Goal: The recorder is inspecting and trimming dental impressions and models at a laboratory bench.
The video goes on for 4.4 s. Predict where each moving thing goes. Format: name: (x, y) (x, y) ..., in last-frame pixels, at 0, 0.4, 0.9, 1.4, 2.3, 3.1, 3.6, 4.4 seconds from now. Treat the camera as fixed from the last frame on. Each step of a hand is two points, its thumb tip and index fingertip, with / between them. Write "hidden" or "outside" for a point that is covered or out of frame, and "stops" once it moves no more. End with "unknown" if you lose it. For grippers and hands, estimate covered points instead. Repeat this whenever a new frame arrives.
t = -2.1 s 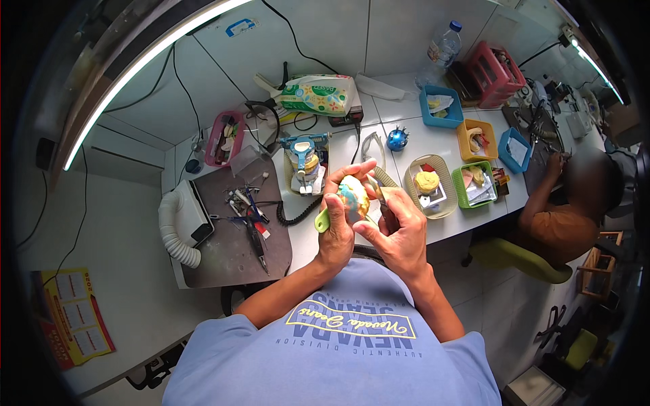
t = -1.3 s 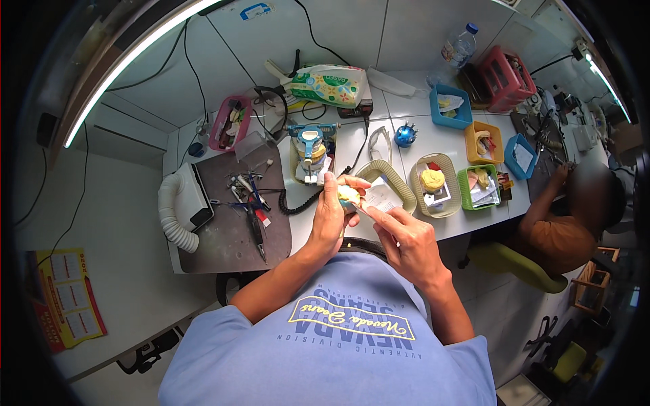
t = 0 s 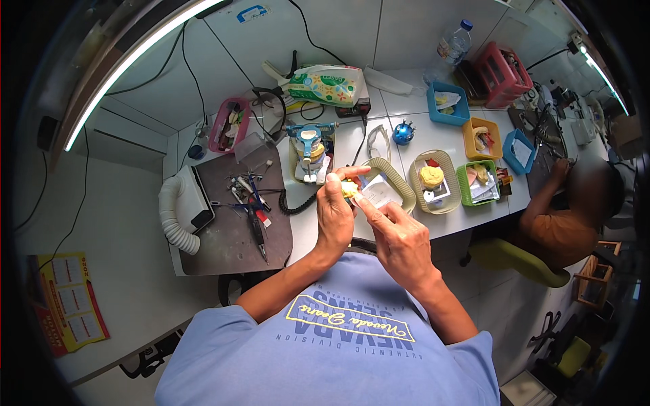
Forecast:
blue dental impression in green tray: (347, 198) (348, 198) (348, 199) (347, 195) (345, 208) (347, 212) (356, 208) (359, 203)
yellow plaster dental cast: (349, 189) (347, 188) (348, 188) (352, 186) (358, 198) (359, 203) (367, 199) (365, 193)
plaster knife with brown handle: (359, 205) (360, 211) (360, 208) (376, 210) (380, 218) (376, 224) (386, 221) (384, 221)
left hand: (328, 172)/(366, 171) (325, 176)/(359, 167) (326, 174)/(358, 159) (324, 166)/(364, 169) (338, 170)/(376, 183) (345, 176)/(379, 189) (347, 173)/(384, 185) (340, 173)/(379, 179)
right hand: (377, 226)/(360, 199) (361, 226)/(357, 202) (364, 229)/(358, 199) (377, 223)/(373, 201) (392, 236)/(381, 214) (393, 241)/(381, 220) (392, 239)/(386, 216) (391, 235)/(388, 211)

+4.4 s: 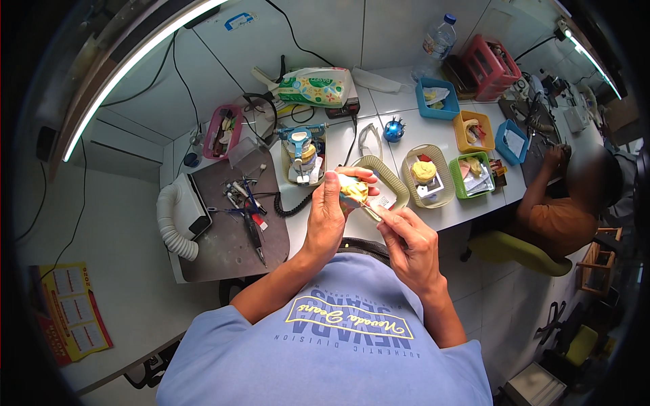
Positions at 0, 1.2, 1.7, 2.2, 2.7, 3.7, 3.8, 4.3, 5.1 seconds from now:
blue dental impression in green tray: (348, 199) (360, 202) (356, 201) (355, 197) (357, 196) (351, 196) (351, 195) (354, 199) (371, 199)
yellow plaster dental cast: (354, 189) (365, 191) (362, 191) (356, 185) (356, 184) (353, 184) (353, 184) (362, 192) (378, 192)
plaster knife with brown handle: (375, 215) (384, 212) (378, 213) (377, 210) (371, 208) (369, 210) (368, 209) (416, 212) (405, 211)
left hand: (327, 170)/(368, 175) (344, 171)/(377, 179) (346, 175)/(377, 180) (335, 175)/(371, 171) (338, 176)/(370, 166) (327, 185)/(363, 168) (325, 186)/(363, 166) (346, 180)/(372, 171) (341, 203)/(338, 163)
right hand: (383, 229)/(378, 205) (397, 231)/(390, 208) (390, 229)/(379, 203) (373, 222)/(371, 194) (374, 221)/(369, 196) (366, 223)/(367, 198) (365, 224)/(367, 196) (400, 216)/(403, 197) (385, 208)/(390, 189)

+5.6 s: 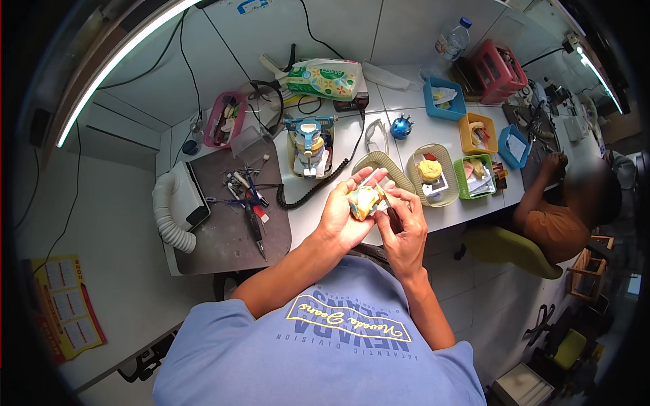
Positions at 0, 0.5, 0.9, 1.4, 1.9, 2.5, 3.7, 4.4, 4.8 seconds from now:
blue dental impression in green tray: (357, 205) (342, 192) (340, 188) (344, 185) (349, 196) (351, 202) (355, 193) (358, 206) (358, 199)
yellow plaster dental cast: (366, 199) (350, 187) (350, 187) (356, 184) (366, 195) (363, 205) (364, 197) (370, 205) (363, 190)
plaster knife with brown handle: (392, 213) (361, 229) (359, 222) (365, 218) (388, 204) (378, 208) (377, 204) (387, 201) (378, 202)
left hand: (351, 176)/(370, 168) (338, 164)/(352, 159) (327, 165)/(349, 168) (329, 165)/(349, 161) (337, 170)/(376, 159) (346, 175)/(376, 158) (348, 162)/(365, 153) (353, 175)/(379, 188) (348, 174)/(372, 182)
right hand: (383, 211)/(387, 189) (359, 243)/(357, 214) (362, 240)/(357, 211) (364, 236)/(367, 208) (355, 216)/(376, 187) (348, 229)/(368, 182) (348, 216)/(370, 181) (384, 221)/(378, 185) (390, 219)/(380, 197)

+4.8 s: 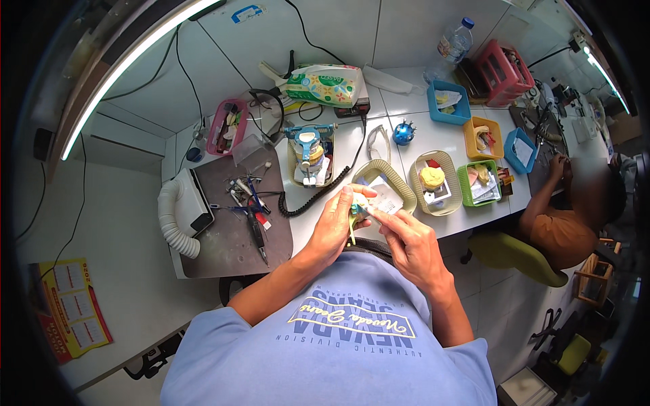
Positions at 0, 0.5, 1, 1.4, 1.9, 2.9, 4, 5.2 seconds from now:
blue dental impression in green tray: (355, 210) (353, 210) (349, 206) (346, 203) (346, 203) (348, 199) (343, 212) (343, 202)
yellow plaster dental cast: (361, 201) (356, 201) (351, 196) (350, 193) (349, 193) (347, 189) (353, 201) (347, 192)
plaster knife with brown handle: (374, 214) (364, 215) (358, 215) (362, 220) (359, 212) (355, 208) (376, 224) (367, 218)
left hand: (345, 186)/(370, 193) (341, 184)/(370, 196) (327, 183)/(361, 177) (326, 182)/(358, 174) (329, 183)/(359, 175) (336, 185)/(353, 171) (327, 177)/(368, 176) (313, 180)/(358, 174)
right hand: (386, 231)/(376, 210) (380, 238)/(368, 215) (370, 234)/(359, 209) (362, 233)/(359, 209) (370, 231)/(365, 206) (367, 231)/(360, 204) (382, 234)/(376, 218) (375, 236)/(372, 212)

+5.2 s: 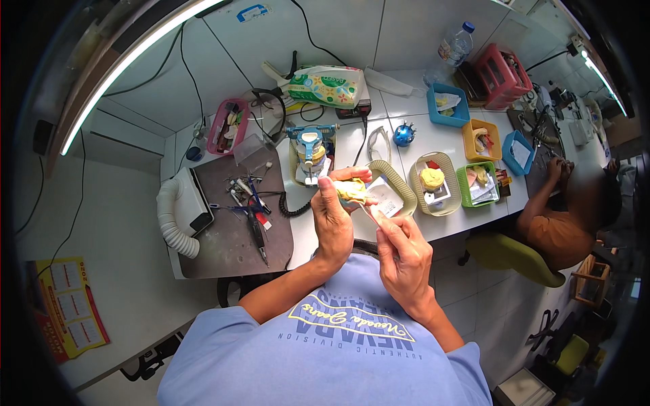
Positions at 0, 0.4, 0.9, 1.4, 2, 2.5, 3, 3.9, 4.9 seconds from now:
blue dental impression in green tray: (347, 200) (349, 202) (350, 202) (353, 197) (356, 223) (360, 211) (366, 212) stops
yellow plaster dental cast: (351, 190) (352, 191) (353, 192) (358, 187) (372, 222) (373, 214) (380, 216) stops
plaster knife with brown handle: (372, 216) (366, 215) (367, 219) (393, 222) (395, 226) (395, 224) (399, 223) (396, 215) (399, 213)
left hand: (319, 177)/(362, 173) (331, 181)/(364, 174) (326, 190)/(361, 171) (333, 173)/(363, 166) (347, 184)/(382, 202) (355, 189)/(375, 190) (360, 190)/(375, 182) (362, 193)/(375, 185) (359, 198)/(375, 187)
right hand: (379, 234)/(377, 210) (377, 235)/(371, 208) (365, 237)/(367, 208) (394, 232)/(394, 208) (377, 243)/(372, 203) (366, 237)/(379, 200) (375, 232)/(386, 192) (366, 228)/(381, 196) (370, 223)/(382, 192)

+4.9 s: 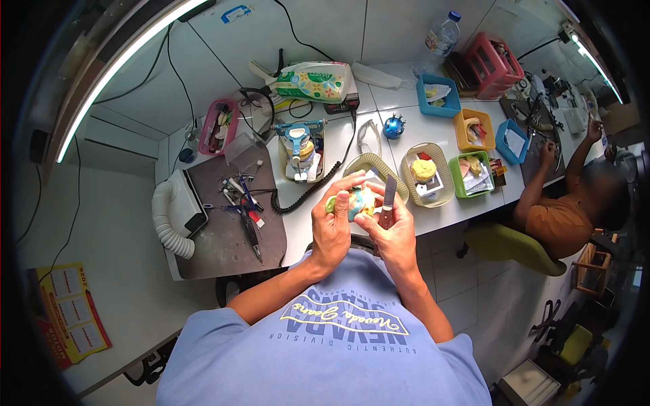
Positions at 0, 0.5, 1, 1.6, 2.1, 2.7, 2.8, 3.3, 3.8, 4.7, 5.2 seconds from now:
blue dental impression in green tray: (353, 204) (344, 203) (341, 206) (328, 216) (311, 223) (310, 215) (312, 214) (299, 216) hidden hidden hidden
yellow plaster dental cast: (369, 203) (372, 208) (379, 211) (377, 224) (361, 235) (356, 245) (357, 247) (353, 247) (339, 250) (321, 247) (320, 250)
plaster knife with brown handle: (388, 205) (391, 207) (400, 206) (398, 216) (380, 227) (377, 240) (378, 242) (372, 237) (367, 239) (363, 250) (363, 252)
left hand: (345, 190)/(363, 179) (341, 177)/(362, 187) (327, 178)/(356, 185) (310, 181)/(346, 190) (297, 189)/(329, 199) (313, 219)/(315, 208) (315, 220)/(315, 207) (321, 209)/(323, 191) (332, 254)/(335, 233) (316, 254)/(308, 234) (314, 260)/(307, 243)
right hand: (358, 216)/(370, 184) (365, 222)/(373, 191) (380, 219)/(378, 193) (388, 229)/(376, 201) (369, 246)/(364, 207) (363, 258)/(361, 217) (369, 257)/(361, 218) (372, 248)/(350, 220) (360, 244)/(350, 223) (338, 262)/(338, 232) (337, 263)/(338, 237)

